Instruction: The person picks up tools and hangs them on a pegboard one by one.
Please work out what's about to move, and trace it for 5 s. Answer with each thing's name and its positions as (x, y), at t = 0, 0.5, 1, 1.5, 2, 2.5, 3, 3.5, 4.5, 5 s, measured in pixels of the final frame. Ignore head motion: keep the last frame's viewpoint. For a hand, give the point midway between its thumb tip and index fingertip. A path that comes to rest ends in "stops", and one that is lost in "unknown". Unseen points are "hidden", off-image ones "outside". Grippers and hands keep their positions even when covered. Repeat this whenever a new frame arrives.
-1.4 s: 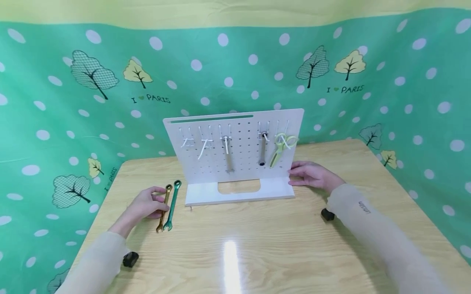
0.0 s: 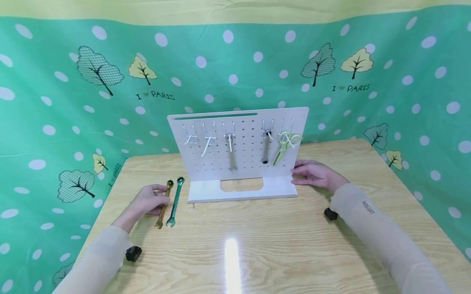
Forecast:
gold combination wrench: (164, 204) (166, 201) (181, 195) (200, 187) (205, 180) (208, 175) (214, 166) (214, 161) (213, 157) (213, 155)
left hand: (164, 197) (163, 193) (177, 188) (197, 183) (202, 178) (206, 171) (212, 165) (213, 164) (212, 166) (211, 171)

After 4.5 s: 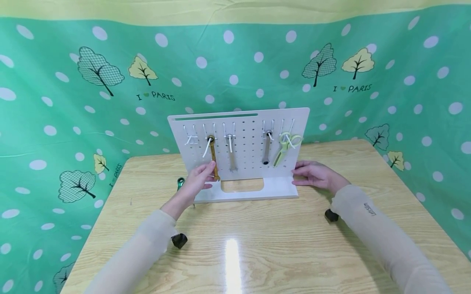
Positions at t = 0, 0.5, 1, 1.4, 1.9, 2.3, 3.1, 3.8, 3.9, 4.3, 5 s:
left hand: (213, 166) (211, 171) (195, 178) (177, 189) (172, 196) (174, 201) (172, 200) (170, 198) (169, 198) (174, 198) (173, 195)

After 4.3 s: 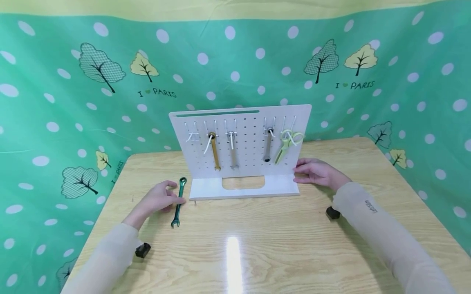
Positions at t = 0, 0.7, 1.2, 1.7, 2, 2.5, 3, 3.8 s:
green combination wrench: (180, 203) (177, 201) (175, 187) (186, 173) (188, 168) (192, 162) (194, 158) (199, 153)
left hand: (175, 194) (174, 192) (175, 180) (185, 171) (188, 166) (191, 159) (194, 152) (197, 164)

